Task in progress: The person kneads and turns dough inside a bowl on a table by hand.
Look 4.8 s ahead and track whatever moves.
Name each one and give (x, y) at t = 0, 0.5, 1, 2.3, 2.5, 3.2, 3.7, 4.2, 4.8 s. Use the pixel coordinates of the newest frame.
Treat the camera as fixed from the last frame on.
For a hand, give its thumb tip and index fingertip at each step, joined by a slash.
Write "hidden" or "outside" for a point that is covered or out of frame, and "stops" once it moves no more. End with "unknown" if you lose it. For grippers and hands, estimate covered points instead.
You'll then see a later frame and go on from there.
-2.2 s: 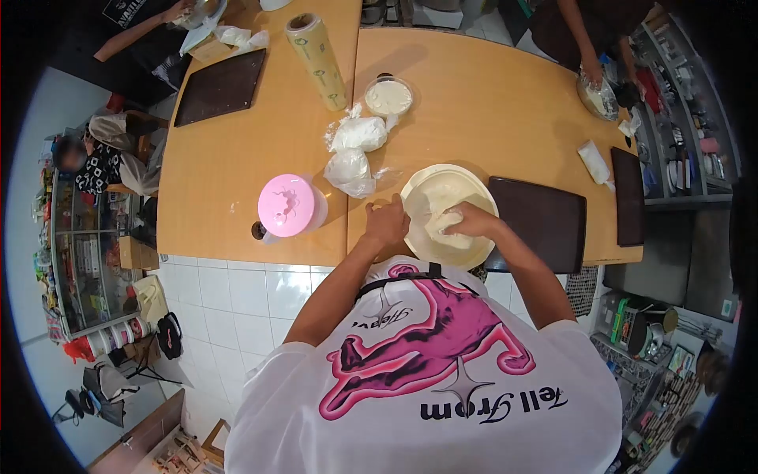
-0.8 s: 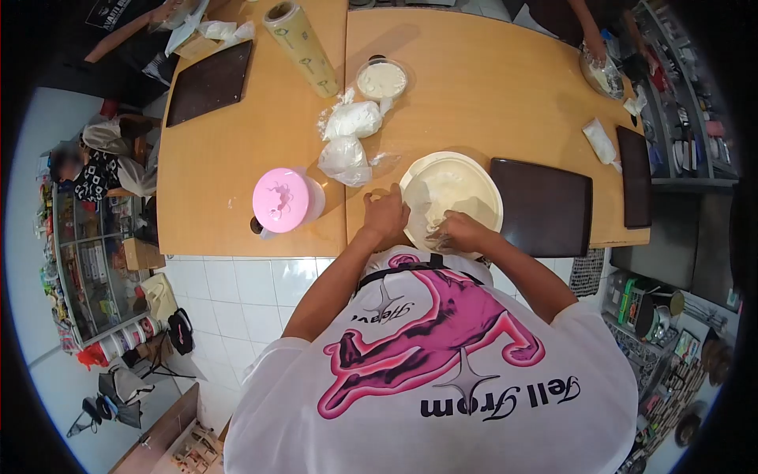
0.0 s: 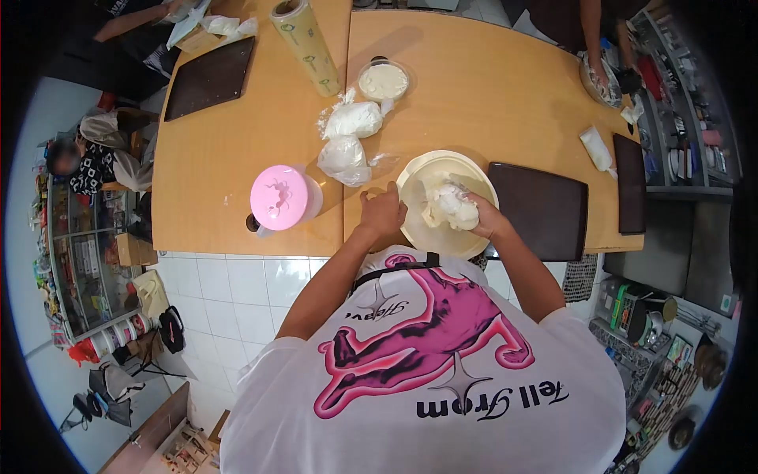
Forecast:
lump of white dough: (452, 207) (455, 208) (451, 205) (440, 199) (444, 202) (432, 197) (438, 204) stops
plastic pitcher with pink lid: (283, 198) (283, 198) (283, 198) (283, 198) (283, 198) (283, 198) (283, 198) (285, 199) (323, 211)
left hand: (399, 205)/(391, 194) (402, 205)/(390, 195) (402, 205)/(390, 195) (402, 206)/(392, 194) (402, 205)/(392, 194) (404, 205)/(392, 193) (253, 224)/(253, 226) (253, 218)/(265, 221) (269, 215)/(284, 229)
right hand: (462, 193)/(446, 188) (456, 194)/(446, 190) (458, 185)/(444, 184) (450, 185)/(443, 182) (447, 206)/(449, 186) (419, 225)/(421, 189) (443, 197)/(445, 179) (440, 219)/(448, 188) (452, 220)/(455, 196)

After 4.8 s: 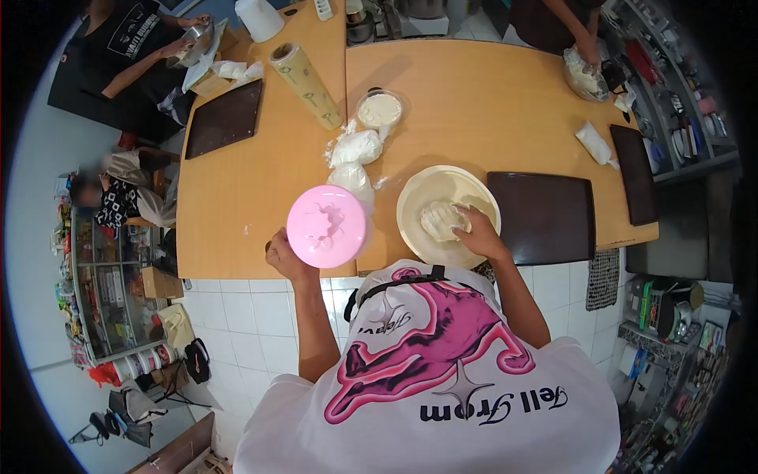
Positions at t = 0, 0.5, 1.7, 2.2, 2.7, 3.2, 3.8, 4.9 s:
lump of white dough: (441, 220) (446, 223) (452, 228) stops
plastic pitcher with pink lid: (328, 226) (376, 221) (397, 217) (393, 214) (400, 218) (399, 218) (402, 219) (406, 216)
left hand: (281, 233)/(294, 244) (320, 209)/(330, 234) (341, 201)/(345, 229) (337, 200)/(342, 226) (345, 201)/(349, 228) (343, 202)/(346, 230) (346, 200)/(348, 228) (350, 198)/(357, 224)
right hand: (454, 230)/(455, 207) (461, 231)/(460, 210) (466, 230)/(463, 210) stops

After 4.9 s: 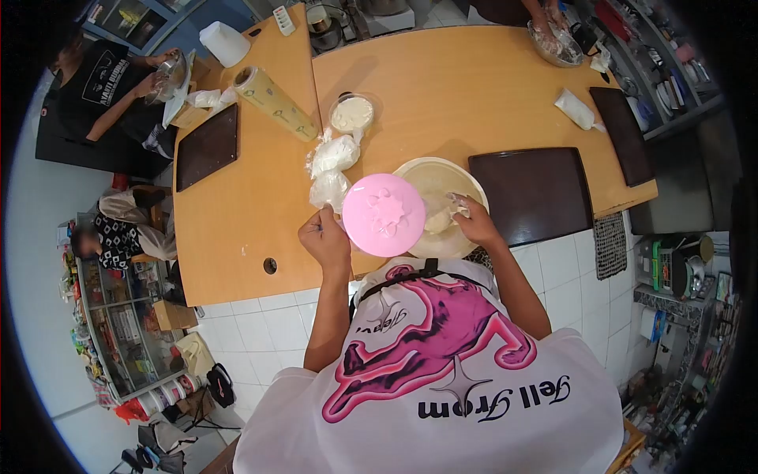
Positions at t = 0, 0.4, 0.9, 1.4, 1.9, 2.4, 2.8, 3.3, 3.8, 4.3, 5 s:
lump of white dough: (441, 219) (441, 219) (444, 218) (447, 215) (437, 216) (425, 214) (422, 213) (421, 209) (421, 213) (430, 210) (429, 224)
plastic pitcher with pink lid: (384, 214) (383, 214) (393, 220) (400, 225) (377, 218) (304, 250) (289, 242) stops
left hand: (326, 206)/(336, 229) (324, 204)/(333, 231) (335, 206)/(344, 232) (342, 207)/(347, 232) (323, 213)/(332, 234) (269, 265)/(280, 266) (262, 263)/(269, 257) (263, 260)/(272, 254) (347, 256)/(352, 257) (395, 223)/(389, 219) (393, 224)/(388, 218)
right hand: (456, 215)/(450, 195) (455, 215)/(450, 195) (455, 214)/(450, 195) (456, 213)/(451, 194) (457, 209)/(452, 192) (432, 237)/(420, 197) (433, 231)/(418, 199) (438, 225)/(415, 192) (432, 229)/(415, 199) (431, 224)/(428, 191) (437, 244)/(416, 212)

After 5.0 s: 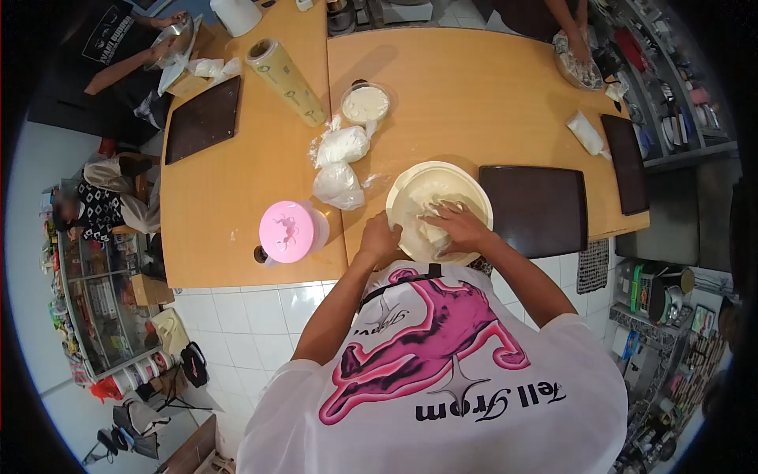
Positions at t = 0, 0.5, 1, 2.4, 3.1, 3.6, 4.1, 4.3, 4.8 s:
lump of white dough: (435, 231) (437, 216) (446, 232) (423, 217) (442, 218) (431, 232) (423, 231) (431, 209) (410, 220)
right hand: (441, 252)/(424, 218) (437, 214)/(441, 195) (447, 234)/(439, 201) (430, 238)/(410, 220) (451, 236)/(446, 203) (437, 243)/(429, 219) (428, 238)/(418, 222) (434, 207)/(436, 190) (417, 231)/(408, 218)

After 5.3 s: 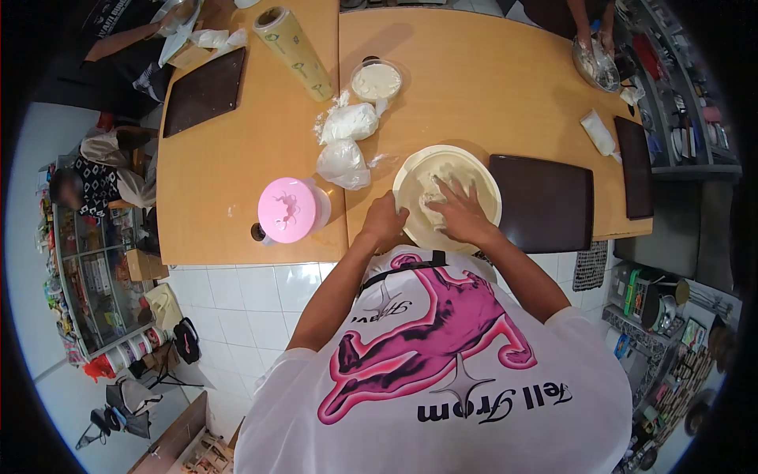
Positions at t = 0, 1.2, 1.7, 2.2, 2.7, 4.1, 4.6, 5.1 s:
lump of white dough: (439, 204) (443, 233) (446, 234) (433, 213) (446, 209) (428, 209) (444, 195) (444, 198)
right hand: (446, 222)/(430, 199) (458, 242)/(440, 233) (462, 236)/(443, 236) (436, 220)/(428, 204) (461, 231)/(439, 192) (438, 223)/(423, 207) (450, 228)/(452, 204) (439, 239)/(433, 206)

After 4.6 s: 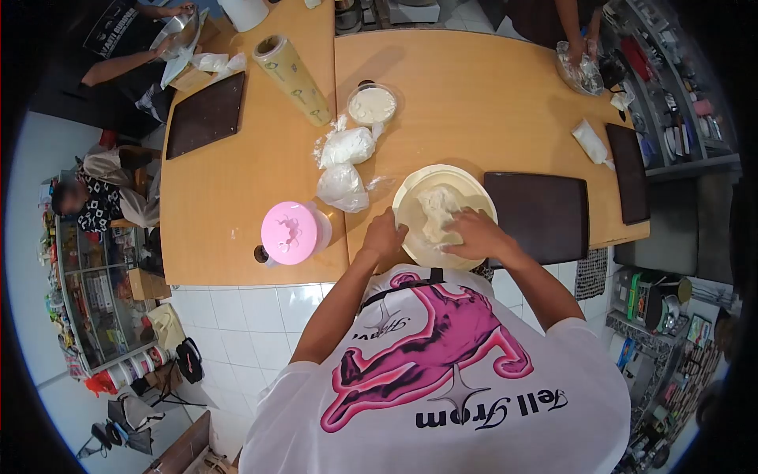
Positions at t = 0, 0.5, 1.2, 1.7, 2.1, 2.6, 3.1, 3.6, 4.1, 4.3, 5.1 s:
lump of white dough: (439, 214) (440, 217) (433, 226) (439, 221) (443, 224) (437, 228) (450, 228) (444, 246) (445, 230) (436, 235) (441, 238)
right hand: (447, 246)/(448, 222) (436, 257)/(430, 225) (442, 243)/(420, 216) (449, 224)/(437, 200) (457, 245)/(445, 209) (429, 236)/(430, 213) (442, 245)/(444, 219) (439, 250)/(438, 231) (451, 243)/(441, 217) (445, 255)/(430, 219) (447, 245)/(437, 230)

